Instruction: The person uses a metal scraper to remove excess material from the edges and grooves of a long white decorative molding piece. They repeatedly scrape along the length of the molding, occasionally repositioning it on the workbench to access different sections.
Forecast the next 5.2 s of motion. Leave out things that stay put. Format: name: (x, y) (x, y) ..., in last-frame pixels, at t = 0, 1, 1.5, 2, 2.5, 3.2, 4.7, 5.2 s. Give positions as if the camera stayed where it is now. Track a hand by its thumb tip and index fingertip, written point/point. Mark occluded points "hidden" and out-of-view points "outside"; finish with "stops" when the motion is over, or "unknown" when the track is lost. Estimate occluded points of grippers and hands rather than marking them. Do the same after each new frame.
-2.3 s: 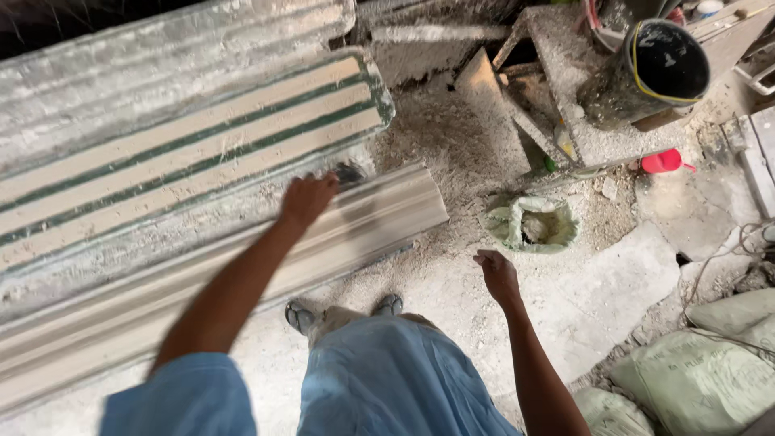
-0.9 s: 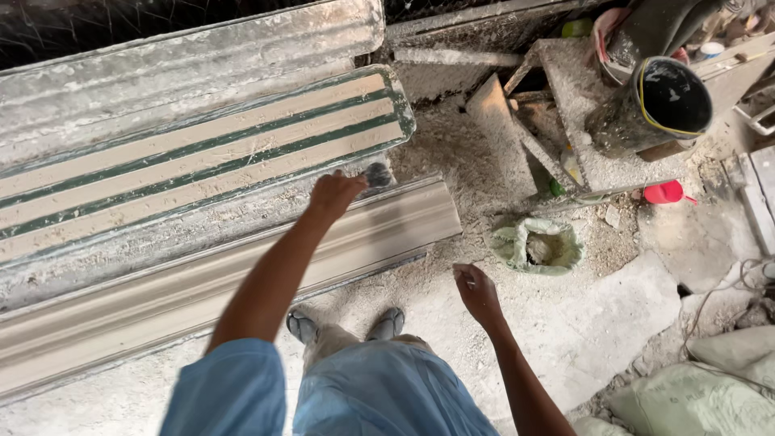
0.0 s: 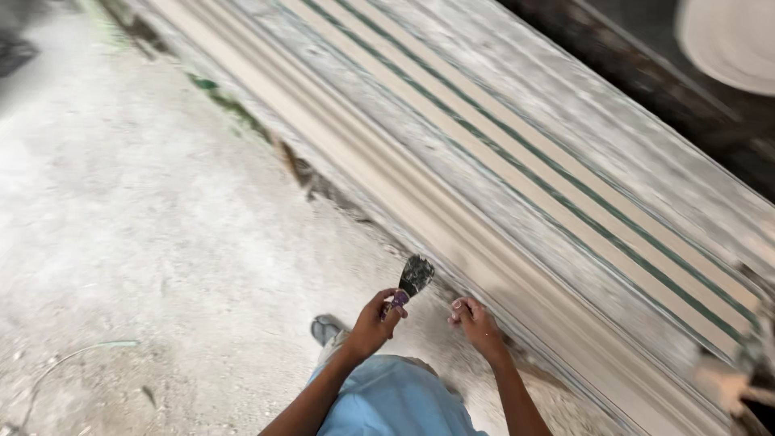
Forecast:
metal scraper with purple handle: (407, 286) (135, 114) (133, 16) outside outside outside outside outside
left hand: (399, 308)/(402, 293) (130, 122)/(138, 127) (137, 23)/(148, 31) outside outside outside outside outside
right hand: (455, 299)/(451, 306) (198, 101)/(204, 107) (121, 32)/(134, 3) outside outside outside outside outside

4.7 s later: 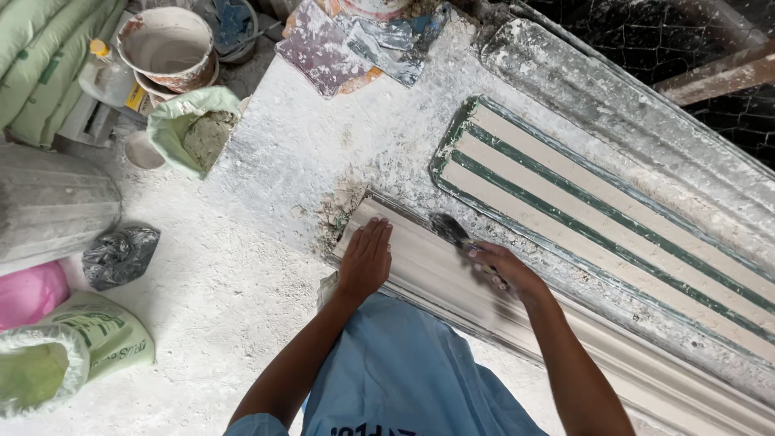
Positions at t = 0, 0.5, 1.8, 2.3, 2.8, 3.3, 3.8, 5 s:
metal scraper with purple handle: (461, 240) (440, 230) (422, 229) (492, 264) (378, 211) (379, 214) (373, 196) (512, 281)
left hand: (387, 247)/(387, 226) (387, 248)/(387, 226) (398, 235)/(409, 236) (469, 266)/(487, 265) (346, 229)/(368, 210) (348, 228)/(374, 216) (362, 200)/(368, 193) (498, 275)/(509, 272)
right hand: (467, 251)/(459, 245) (446, 246)/(438, 236) (548, 320)/(569, 318) (537, 308)/(554, 295) (530, 303)/(550, 290) (534, 308)/(555, 294) (538, 312)/(556, 296) (585, 329)/(622, 327)

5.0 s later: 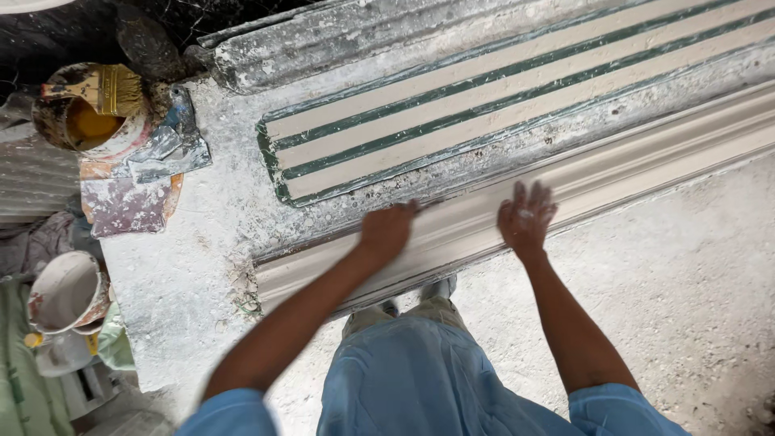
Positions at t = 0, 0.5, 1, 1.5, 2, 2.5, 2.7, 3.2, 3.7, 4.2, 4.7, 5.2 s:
metal scraper with purple handle: (421, 207) (485, 193) (345, 228) (460, 186) (498, 176) (408, 208) (529, 166) (463, 206) (465, 196) (515, 187) (508, 188) (520, 182)
left hand: (406, 214)/(415, 203) (473, 203)/(471, 204) (334, 243)/(327, 232) (448, 208)/(442, 200) (483, 193)/(480, 177) (400, 226)/(390, 211) (517, 178)/(507, 191) (447, 223)/(458, 206) (431, 216)/(452, 197) (496, 204)/(510, 188) (489, 205)/(498, 191) (496, 197)/(503, 186)
right hand: (502, 186)/(523, 158) (511, 192)/(533, 173) (512, 197)/(527, 179) (563, 177)/(588, 157) (577, 167)/(595, 152) (584, 173)/(596, 156) (586, 170)/(602, 152) (586, 174)/(598, 157) (587, 173)/(602, 157) (614, 165)/(619, 152) (611, 173)/(613, 153) (613, 172)/(614, 154)

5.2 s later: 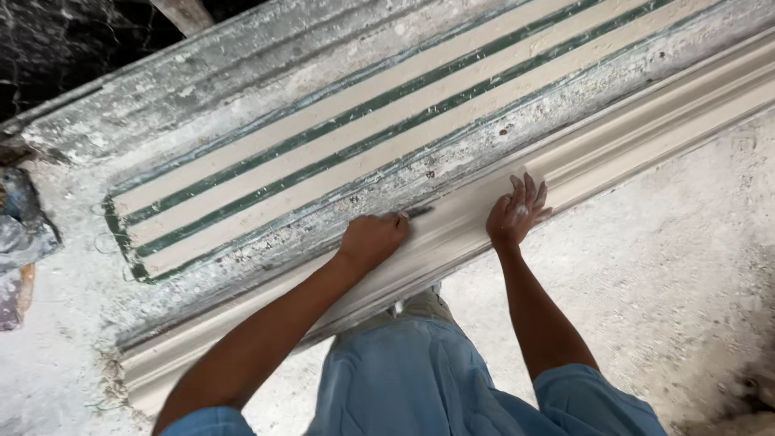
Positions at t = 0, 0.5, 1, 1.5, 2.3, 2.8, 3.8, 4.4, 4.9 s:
metal scraper with purple handle: (413, 213) (402, 206) (404, 203) (411, 205) (405, 207) (416, 203) (432, 209) (445, 207) (421, 211)
left hand: (389, 233)/(397, 220) (384, 222)/(384, 214) (393, 212)/(392, 208) (400, 222)/(405, 213) (397, 216)/(404, 205) (397, 220)/(403, 212) (400, 235)/(416, 214) (427, 227)/(434, 217) (387, 236)/(408, 214)
right hand: (510, 193)/(512, 171) (509, 195)/(511, 172) (507, 191)/(512, 168) (505, 199)/(510, 176) (510, 197)/(512, 175) (509, 196)/(512, 172) (509, 197)/(511, 174) (509, 197)/(525, 175) (501, 198)/(534, 175)

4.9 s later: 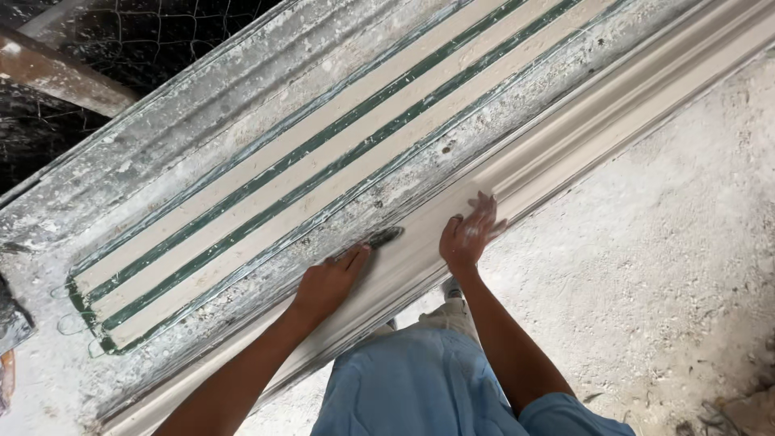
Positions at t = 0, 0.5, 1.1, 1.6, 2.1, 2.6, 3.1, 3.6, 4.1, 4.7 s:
metal scraper with purple handle: (379, 240) (387, 228) (394, 220) (478, 173) (472, 180) (346, 245) (361, 232) (485, 148) (440, 176) (375, 224)
left hand: (348, 270)/(366, 245) (353, 263)/(370, 233) (363, 254)/(384, 226) (463, 194)/(467, 184) (461, 202)/(463, 192) (340, 262)/(338, 245) (355, 255)/(352, 235) (479, 165)/(474, 149) (439, 194)/(427, 207) (375, 236)/(363, 228)
right hand: (458, 214)/(486, 186) (491, 191)/(496, 173) (530, 154)/(532, 134) (535, 158)/(540, 129) (534, 155)/(537, 130) (533, 156)/(532, 138) (532, 159)/(537, 127) (533, 156)/(537, 128) (513, 161)/(526, 138) (592, 95)/(602, 81)

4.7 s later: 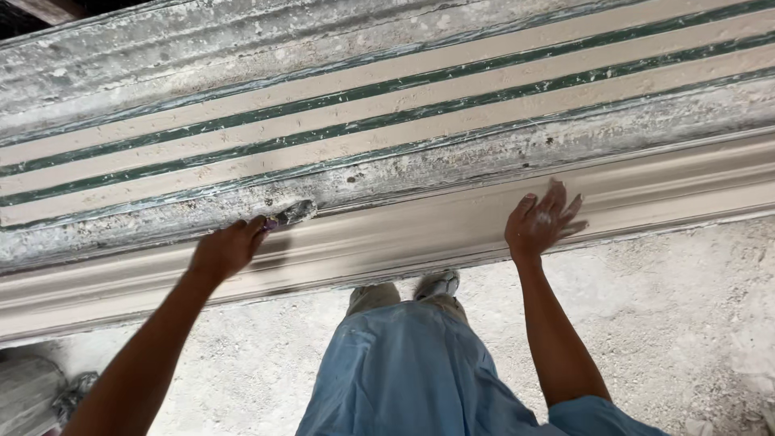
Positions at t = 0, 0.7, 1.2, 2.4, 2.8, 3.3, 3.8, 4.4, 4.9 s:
metal scraper with purple handle: (283, 219) (291, 226) (463, 196) (467, 182) (469, 192) (594, 181) (402, 198) (518, 173) (617, 156)
left hand: (274, 231)/(273, 218) (251, 238)/(281, 222) (436, 208)/(449, 200) (460, 197)/(454, 190) (437, 208)/(458, 192) (578, 189)/(578, 183) (385, 213)/(386, 200) (511, 179)/(513, 164) (604, 170)/(589, 179)
right hand: (533, 190)/(557, 180) (539, 194)/(565, 180) (542, 198)/(567, 180) (532, 199)/(556, 180) (590, 192)/(613, 180) (589, 196)/(619, 179) (584, 203)/(611, 187) (682, 179)/(713, 167) (679, 170)/(717, 157)

